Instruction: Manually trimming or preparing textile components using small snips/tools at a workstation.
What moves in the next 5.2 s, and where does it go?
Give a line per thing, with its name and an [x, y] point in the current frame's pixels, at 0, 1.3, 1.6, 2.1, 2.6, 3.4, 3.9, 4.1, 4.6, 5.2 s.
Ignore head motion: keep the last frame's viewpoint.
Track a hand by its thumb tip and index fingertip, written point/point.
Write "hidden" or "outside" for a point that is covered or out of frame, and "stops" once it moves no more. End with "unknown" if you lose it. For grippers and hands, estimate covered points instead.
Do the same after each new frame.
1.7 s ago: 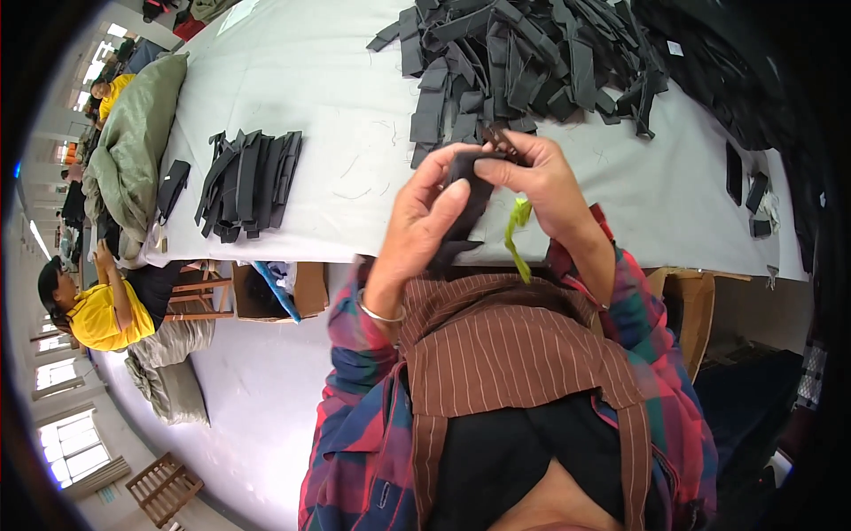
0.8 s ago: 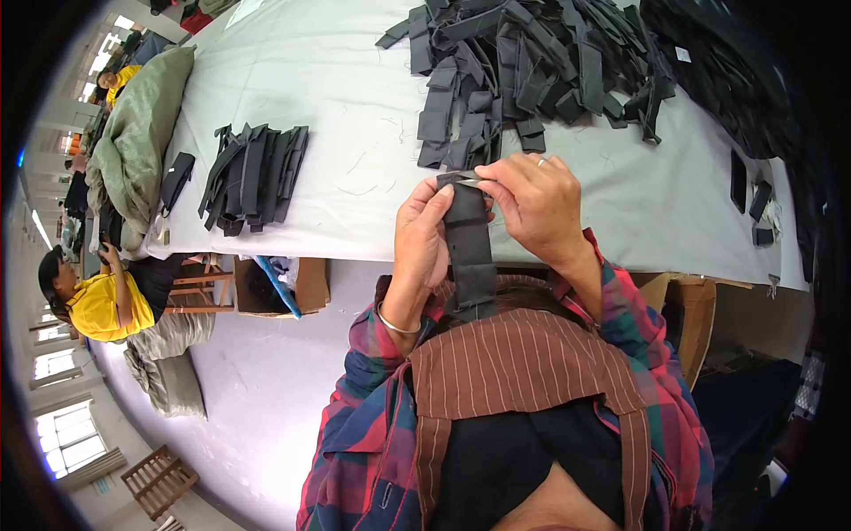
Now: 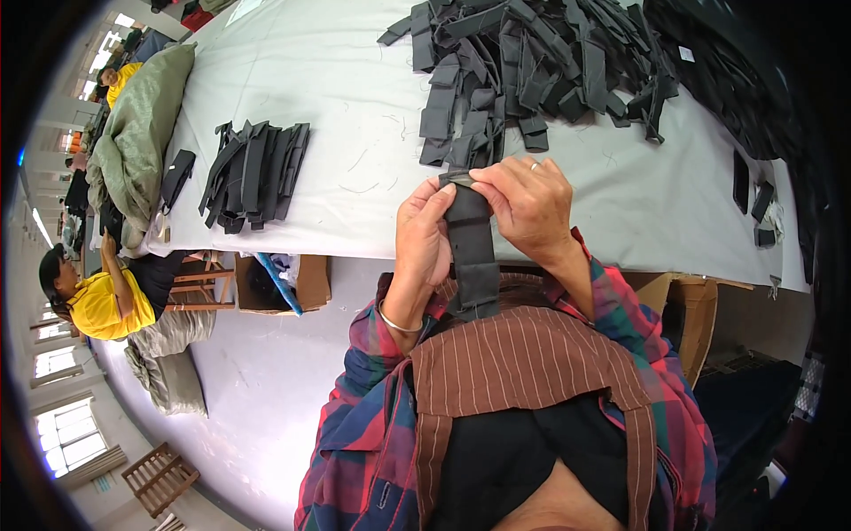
thread snips with green ribbon: [472, 182] [503, 188] [491, 197] [477, 202] [486, 201] [484, 181] [513, 208] [477, 237] [472, 243] [498, 186]
dark gray sewn fabric strip: [472, 243] [464, 253] [467, 253] [468, 256] [468, 256] [460, 249] [465, 255] [466, 262] [463, 264] [473, 247]
left hand: [448, 184]/[458, 177] [423, 181]/[461, 194] [433, 184]/[464, 194] [432, 184]/[471, 186] [433, 186]/[470, 189] [426, 190]/[449, 190] [432, 198]/[456, 201] [436, 199]/[457, 198] [433, 198]/[455, 196] [453, 213]/[468, 205]
right hand: [481, 182]/[484, 178] [487, 197]/[490, 184] [492, 198]/[494, 184] [480, 205]/[481, 193] [484, 202]/[490, 195] [468, 187]/[471, 173] [490, 213]/[492, 205] [472, 242]/[475, 231] [468, 250]/[471, 238] [492, 185]/[491, 188]

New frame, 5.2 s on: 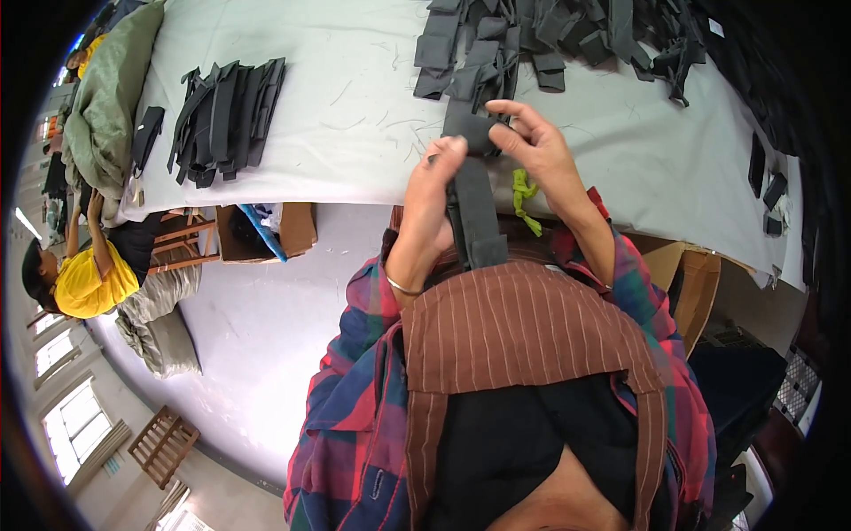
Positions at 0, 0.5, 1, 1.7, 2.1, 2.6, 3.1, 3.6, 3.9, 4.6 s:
thread snips with green ribbon: [505, 125] [500, 235] [494, 268] [513, 181] [523, 170] [496, 180] [536, 140] [535, 164] [518, 206] [519, 185]
dark gray sewn fabric strip: [473, 192] [466, 220] [461, 221] [468, 212] [472, 209] [473, 210] [472, 203] [467, 109] [459, 141] [416, 137]
left hand: [451, 153]/[469, 144] [456, 208]/[430, 194] [456, 187]/[472, 183] [476, 203]/[477, 187] [476, 204]/[471, 194] [480, 208]/[472, 193] [469, 211]/[464, 197] [442, 159]/[418, 143] [447, 153]/[423, 116] [415, 137]/[401, 118]
right hand: [498, 123]/[496, 127] [482, 247]/[493, 235] [482, 246]/[475, 238] [512, 195]/[504, 177] [516, 187]/[519, 172] [493, 188]/[497, 174] [504, 151]/[509, 134] [519, 164]/[510, 148] [510, 193]/[495, 174] [500, 192]/[492, 176]

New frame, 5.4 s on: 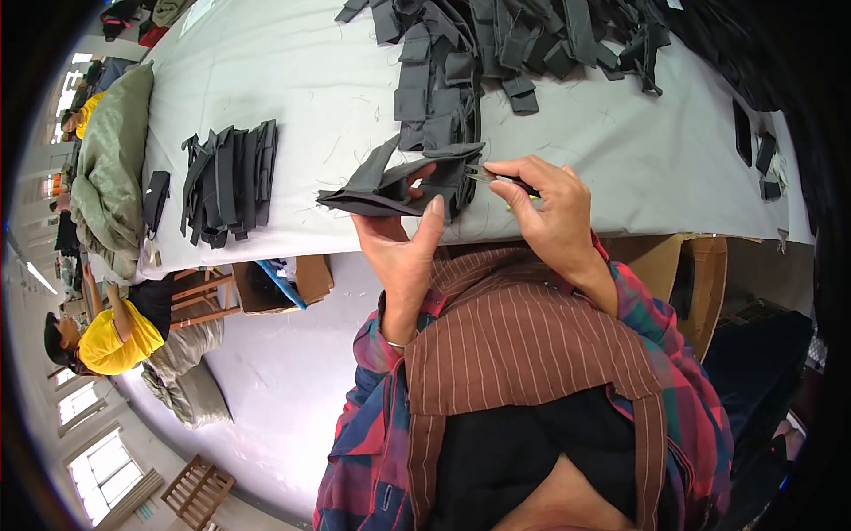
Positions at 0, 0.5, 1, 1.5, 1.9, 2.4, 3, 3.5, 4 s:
thread snips with green ribbon: [504, 179] [486, 191] [491, 192] [458, 188] [457, 182] [485, 183] [463, 163] [452, 180] [460, 182]
dark gray sewn fabric strip: [396, 190] [409, 190] [410, 192] [408, 194] [401, 193] [394, 184] [438, 203] [447, 221] [443, 230]
left hand: [442, 201]/[379, 164] [449, 209]/[388, 181] [453, 208]/[387, 178] [449, 210]/[387, 179] [446, 206]/[382, 173] [384, 174]/[361, 152] [436, 192]/[401, 154] [444, 201]/[422, 164] [447, 214]/[436, 177]
right hand: [497, 184]/[495, 170] [482, 195]/[487, 187] [487, 197]/[485, 186] [465, 191]/[467, 185] [465, 188]/[465, 180] [483, 189]/[476, 175] [465, 167]/[458, 156] [458, 185]/[453, 172] [471, 182]/[460, 170]

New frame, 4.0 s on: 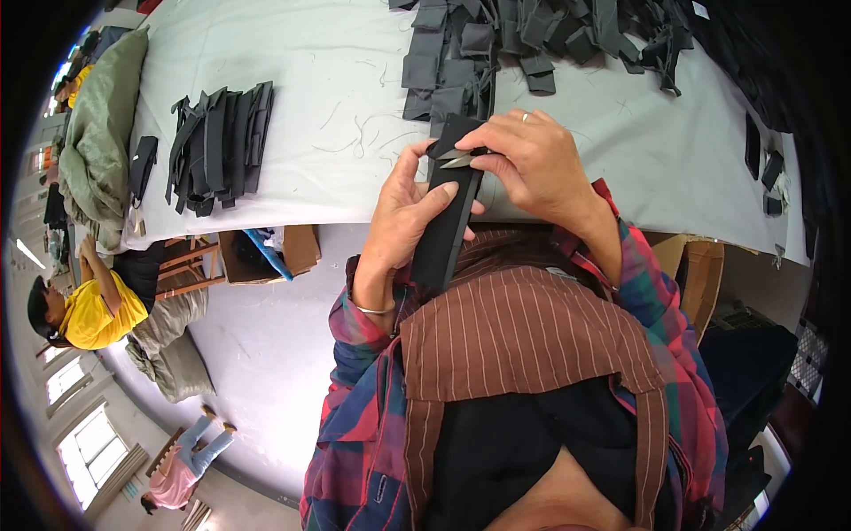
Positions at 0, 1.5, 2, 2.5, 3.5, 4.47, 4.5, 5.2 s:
thread snips with green ribbon: [472, 157] [496, 134] [474, 179] [484, 143] [493, 153] stops
dark gray sewn fabric strip: [448, 206] [469, 204] [470, 211] [463, 211] [452, 201] stops
left hand: [454, 190]/[444, 149] [467, 183]/[460, 152] [467, 192]/[457, 158] [468, 189]/[454, 152] [455, 204]/[457, 148] [453, 200]/[449, 160] [453, 200]/[449, 160] [452, 206]/[463, 172]
right hand: [483, 158]/[473, 144] [492, 146]/[490, 128] [480, 184]/[484, 173] [482, 148]/[488, 135] [493, 158]/[500, 148] [491, 153]/[497, 146] [491, 154]/[496, 147] [491, 161]/[494, 149]

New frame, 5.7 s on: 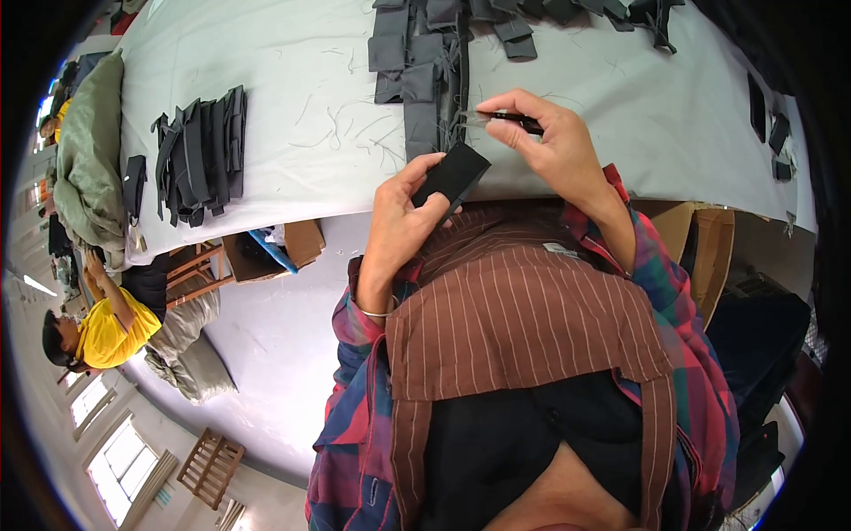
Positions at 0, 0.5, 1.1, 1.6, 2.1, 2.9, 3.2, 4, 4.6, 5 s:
thread snips with green ribbon: [505, 119] [492, 150] [506, 156] [495, 173] [483, 195] [488, 190] [494, 160] [489, 181] [505, 151] [491, 179]
dark gray sewn fabric strip: [443, 187] [449, 198] [451, 190] [436, 198] [434, 201] [437, 201] [442, 208] [453, 196] [467, 198] [470, 205]
left hand: [437, 197]/[447, 160] [449, 203]/[457, 171] [455, 188]/[466, 167] [421, 182]/[430, 171] [416, 195]/[429, 175] [423, 193]/[439, 176] [442, 191]/[434, 156] [447, 169]/[435, 146] [458, 183]/[434, 165] [466, 193]/[438, 167]
right hand: [495, 124]/[489, 111] [484, 156]/[485, 144] [482, 158]/[499, 170] [489, 191]/[495, 170] [483, 202]/[488, 187] [479, 199]/[484, 187] [478, 175]/[475, 149] [494, 172]/[483, 163] [496, 165]/[491, 149] [492, 183]/[488, 168]

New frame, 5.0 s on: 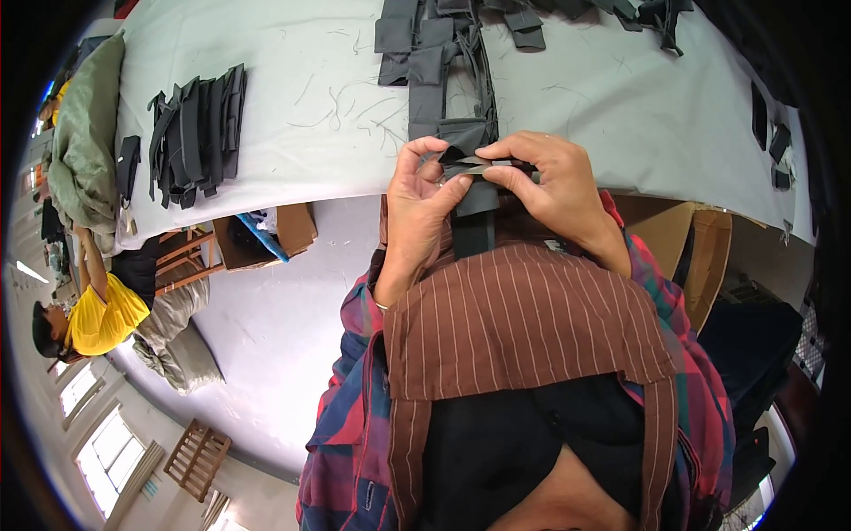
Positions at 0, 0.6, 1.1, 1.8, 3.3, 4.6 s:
thread snips with green ribbon: [495, 165] [498, 138] [500, 170] [496, 179] [531, 170] [521, 171]
left hand: [469, 177]/[441, 151] [478, 185]/[469, 136] [479, 198]/[467, 137] [483, 199]/[475, 144] [463, 196]/[473, 152] [454, 192]/[461, 151]
right hand: [496, 168]/[492, 153] [487, 145]/[485, 131] [500, 176]/[502, 161] [502, 179]/[507, 171] [531, 174]/[531, 165] [518, 176]/[522, 166]

